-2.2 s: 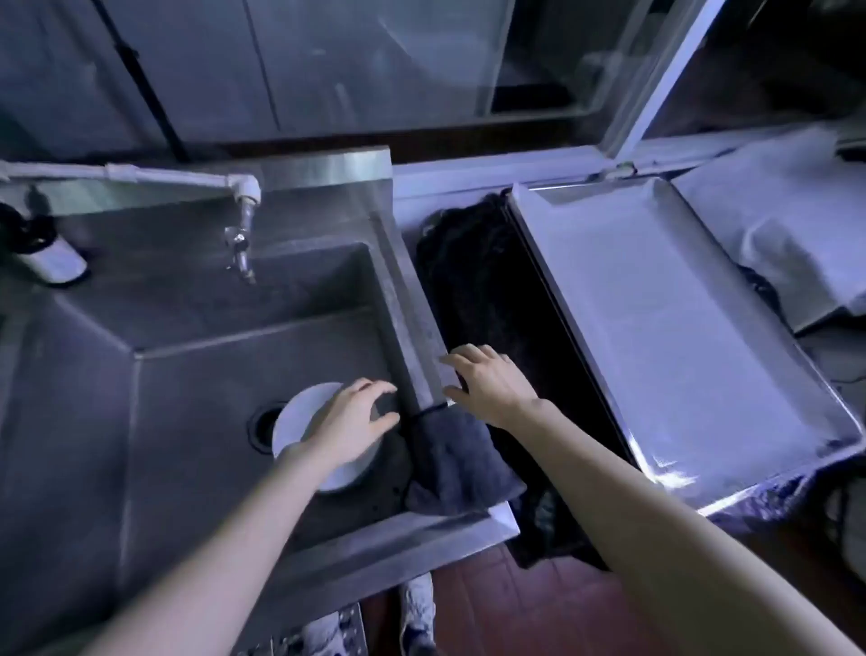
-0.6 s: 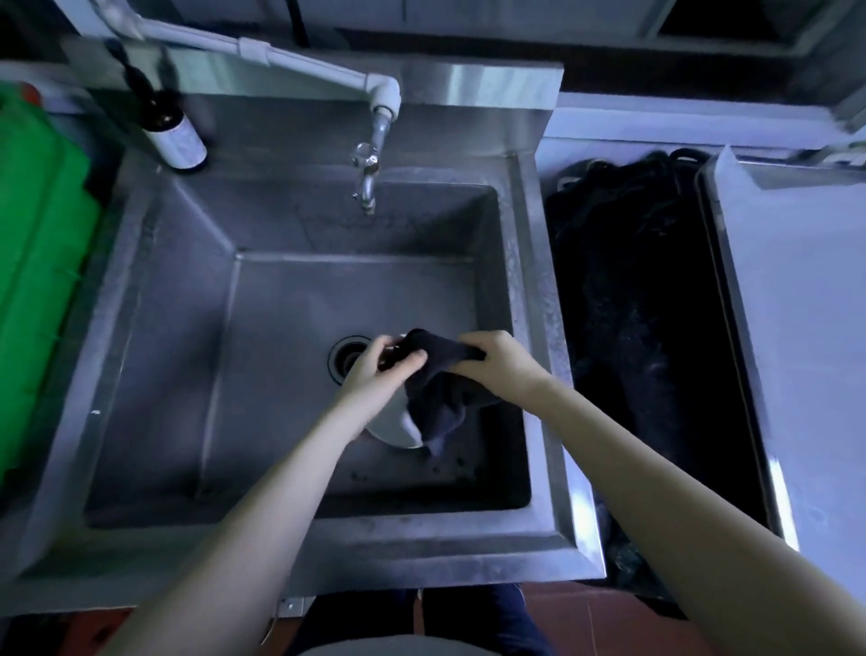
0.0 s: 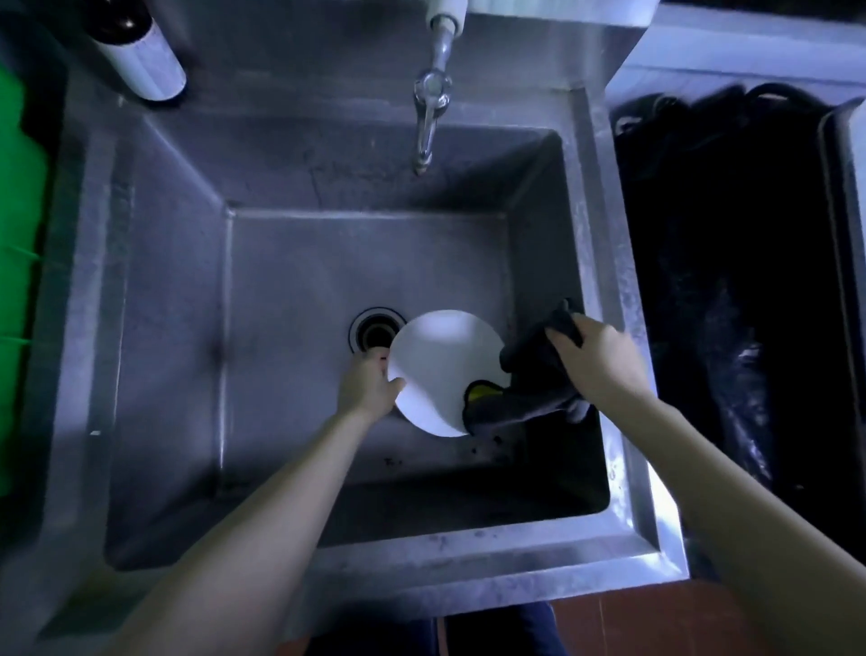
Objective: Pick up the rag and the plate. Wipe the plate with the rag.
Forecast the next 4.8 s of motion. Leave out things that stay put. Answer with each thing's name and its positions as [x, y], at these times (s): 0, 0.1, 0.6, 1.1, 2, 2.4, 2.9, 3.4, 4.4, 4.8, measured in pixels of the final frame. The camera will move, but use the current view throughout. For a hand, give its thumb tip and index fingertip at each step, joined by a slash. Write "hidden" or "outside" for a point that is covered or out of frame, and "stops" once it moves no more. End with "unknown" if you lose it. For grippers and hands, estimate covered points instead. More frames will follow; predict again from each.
yellow and gray rag: [533, 379] [521, 389] [499, 383] [496, 383] [611, 291] [558, 252] [657, 255] [654, 252] [674, 273] [680, 286]
white round plate: [448, 372] [448, 372] [450, 371] [448, 371] [426, 307] [431, 232] [466, 212] [492, 210] [478, 174] [503, 206]
left hand: [398, 381]/[390, 357] [401, 381]/[392, 357] [389, 369]/[394, 357] [396, 373]/[399, 357] [348, 282]/[361, 273] [320, 213]/[311, 190] [295, 168]/[331, 135] [316, 137]/[377, 113] [267, 108]/[297, 5] [324, 153]/[336, 62]
right hand: [552, 324]/[556, 336] [541, 338]/[545, 344] [505, 355]/[509, 366] [502, 354]/[509, 372] [622, 209]/[642, 257] [486, 389]/[493, 396] [514, 213]/[472, 133] [436, 181]/[410, 79] [542, 282]/[481, 159] [503, 80]/outside

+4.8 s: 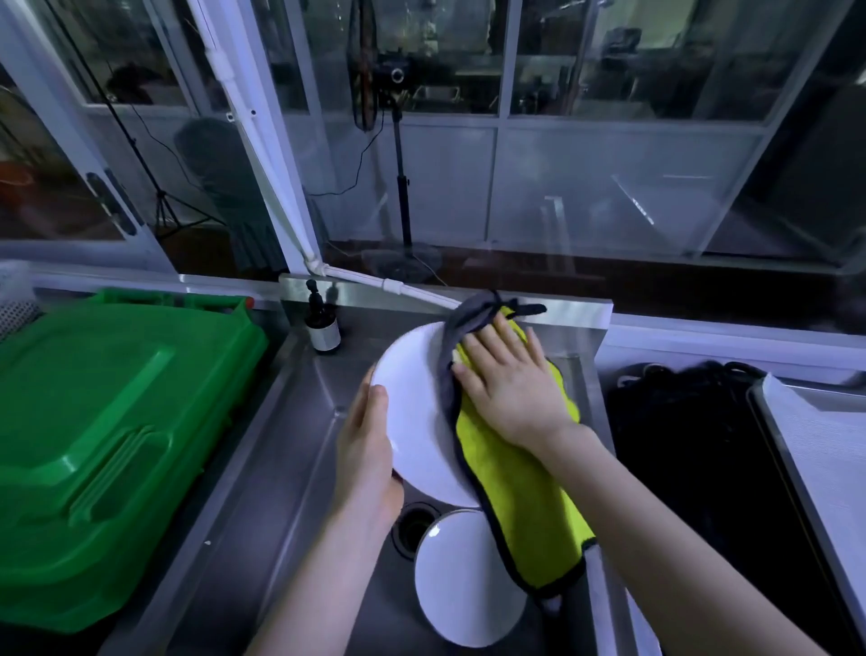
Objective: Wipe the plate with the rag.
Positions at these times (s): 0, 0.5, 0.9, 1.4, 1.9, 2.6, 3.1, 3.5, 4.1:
yellow and gray rag: [517, 453] [495, 431] [503, 456] [529, 435] [522, 428] [526, 448] [496, 463] [527, 450] [523, 469]
white round plate: [449, 413] [460, 407] [430, 397] [458, 457] [448, 448] [451, 440] [450, 415] [451, 438] [442, 463]
left hand: [382, 387]/[393, 360] [390, 378]/[409, 367] [354, 376]/[369, 348] [392, 385]/[412, 361] [387, 374]/[407, 350] [393, 367]/[411, 347] [389, 399]/[376, 371] [409, 369]/[420, 345] [428, 383]/[441, 360]
right hand: [457, 366]/[460, 328] [419, 407]/[413, 370] [492, 381]/[501, 360] [448, 370]/[463, 344] [459, 375]/[464, 329] [484, 370]/[496, 338] [511, 359]/[528, 391] [460, 355]/[488, 359] [462, 379]/[482, 377]

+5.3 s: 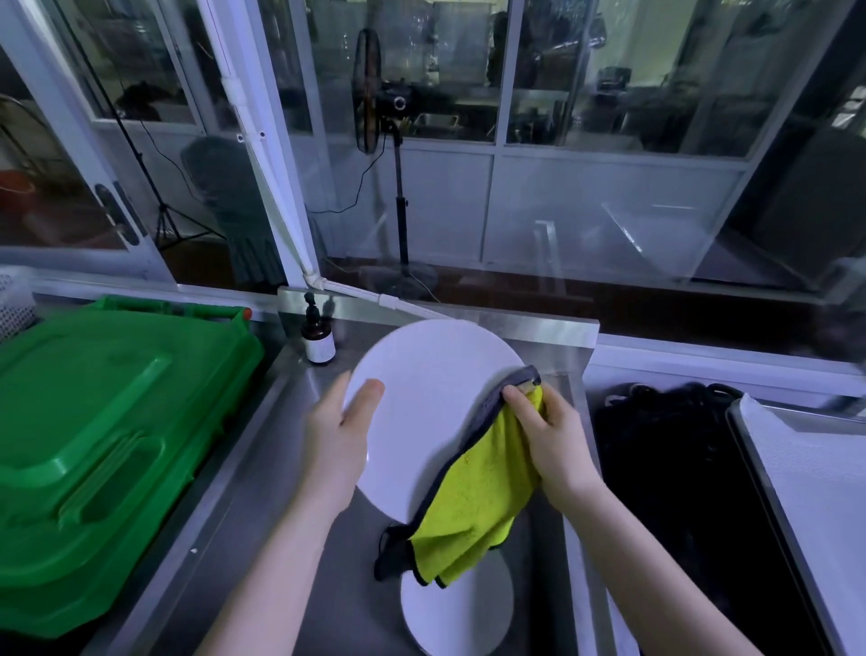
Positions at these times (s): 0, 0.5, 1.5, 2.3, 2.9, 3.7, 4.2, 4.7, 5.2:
yellow and gray rag: [471, 484] [498, 463] [484, 480] [498, 494] [496, 456] [528, 462] [477, 463] [488, 477] [476, 485]
white round plate: [440, 422] [447, 406] [430, 448] [417, 479] [443, 423] [443, 448] [448, 409] [436, 428] [412, 442]
left hand: [376, 383]/[382, 392] [389, 383]/[388, 377] [403, 380]/[396, 388] [433, 388]/[444, 379] [397, 349]/[386, 381] [422, 369]/[384, 393] [370, 376]/[360, 415] [356, 384]/[346, 368] [402, 421]/[393, 398]
right hand: [504, 390]/[506, 406] [504, 348]/[527, 380] [472, 377]/[486, 391] [441, 399]/[465, 403] [491, 353]/[502, 372] [463, 370]/[482, 377] [508, 361]/[504, 376] [478, 385]/[508, 407] [435, 469]/[424, 433]

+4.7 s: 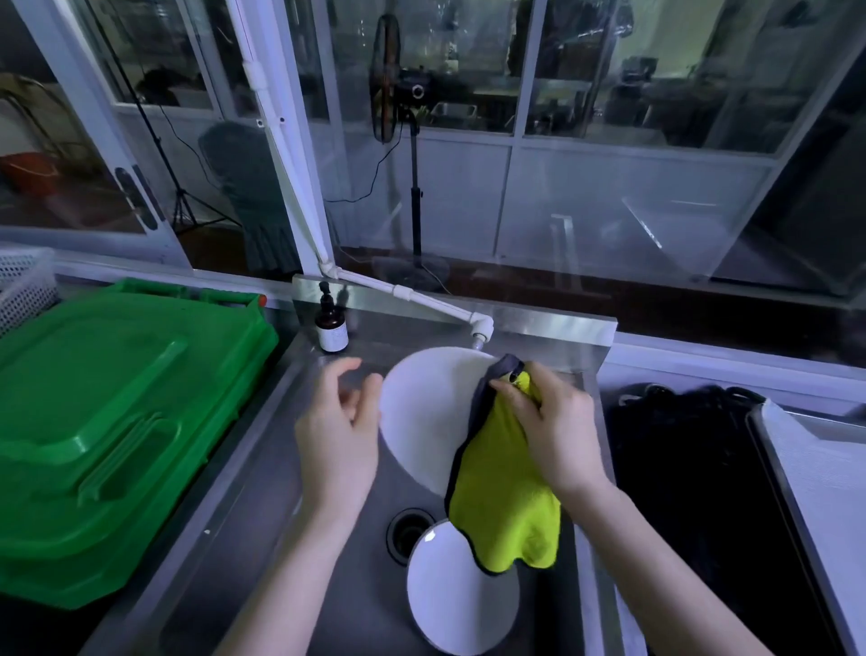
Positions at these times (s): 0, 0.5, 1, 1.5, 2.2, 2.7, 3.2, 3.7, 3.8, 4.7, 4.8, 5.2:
yellow and gray rag: [503, 473] [491, 481] [451, 465] [454, 460] [451, 458] [452, 454] [458, 470] [436, 438] [432, 450] [432, 455] [433, 467] [454, 457]
white round plate: [452, 422] [427, 435] [424, 396] [418, 395] [417, 390] [416, 394] [411, 397] [425, 379] [418, 382] [411, 383] [415, 389] [436, 392]
left hand: [373, 375]/[363, 358] [416, 414]/[408, 390] [390, 403]/[383, 345] [387, 408]/[373, 346] [390, 407]/[376, 338] [390, 413]/[383, 343] [371, 398]/[358, 337] [369, 378]/[358, 328] [365, 380]/[353, 329] [367, 383]/[347, 328] [363, 385]/[345, 329] [389, 400]/[370, 341]
right hand: [496, 380]/[526, 404] [450, 463]/[440, 426] [452, 396]/[448, 374] [438, 377]/[433, 348] [462, 352]/[459, 355] [456, 354]/[457, 379] [476, 367]/[482, 403] [383, 468]/[378, 412] [409, 475]/[404, 416] [452, 380]/[449, 387] [434, 424]/[424, 406] [393, 380]/[378, 345]

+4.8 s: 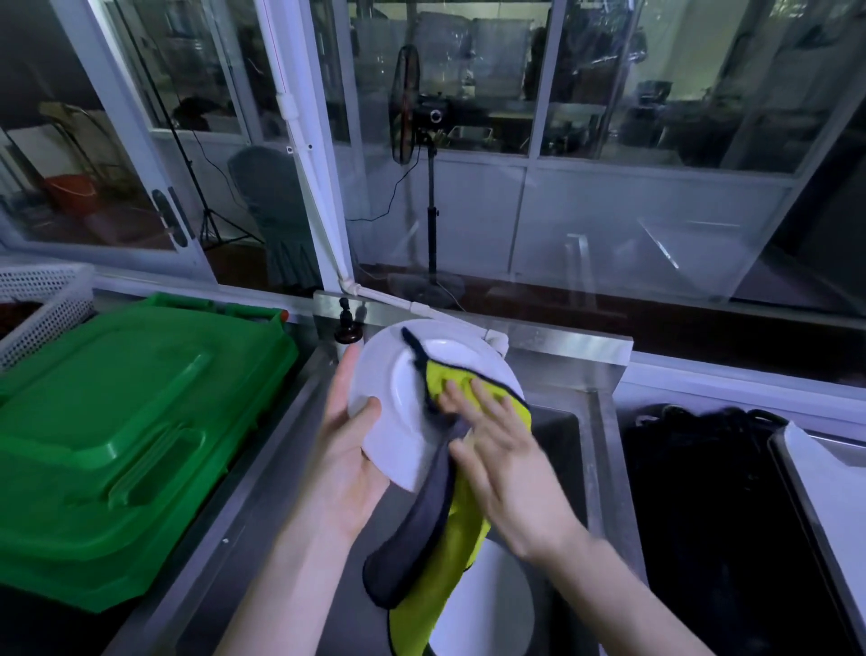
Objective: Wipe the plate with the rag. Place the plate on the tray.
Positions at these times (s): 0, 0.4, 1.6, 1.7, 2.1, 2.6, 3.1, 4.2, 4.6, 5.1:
yellow and gray rag: [449, 480] [470, 471] [457, 452] [470, 460] [526, 520] [565, 548] [593, 561] outside outside outside
white round plate: [433, 403] [453, 408] [445, 405] [440, 396] [445, 415] [454, 426] [517, 438] outside outside outside
left hand: [383, 398]/[367, 345] [408, 414]/[390, 357] [386, 389]/[369, 344] [381, 385]/[362, 343] [382, 397]/[367, 356] [384, 395]/[369, 357] [428, 355]/[425, 361] [748, 510]/[753, 470] outside outside
right hand: [451, 438]/[441, 421] [412, 394]/[398, 360] [423, 485]/[412, 431] [442, 500]/[428, 442] [553, 412]/[554, 434] [526, 459]/[515, 413] [569, 422]/[587, 443] outside outside outside

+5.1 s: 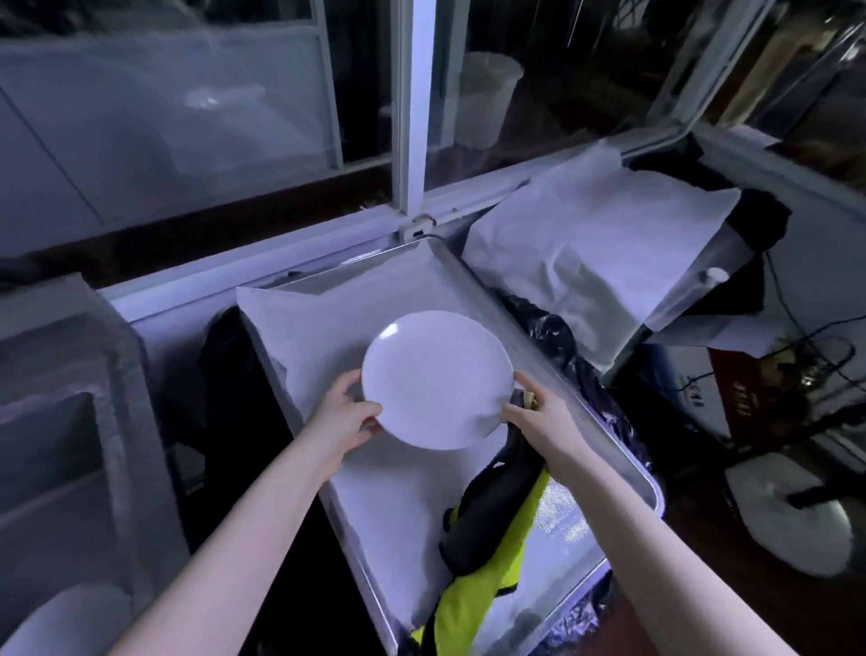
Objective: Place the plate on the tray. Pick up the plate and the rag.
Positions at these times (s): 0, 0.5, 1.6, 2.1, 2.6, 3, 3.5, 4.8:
yellow and gray rag: [490, 534] [491, 513] [239, 597] outside outside outside outside outside
white round plate: [437, 380] [432, 378] [410, 364] stops
white round plate: [68, 628] [68, 628] [68, 628] [68, 628] outside outside outside outside
left hand: [377, 413]/[374, 375] [382, 413]/[379, 381] outside outside outside outside outside outside
right hand: [504, 417]/[489, 381] [494, 401]/[482, 374] [90, 569]/[71, 533] [26, 651]/[33, 612] [104, 634]/[114, 605] [108, 633]/[125, 594] [86, 614]/[92, 581] outside

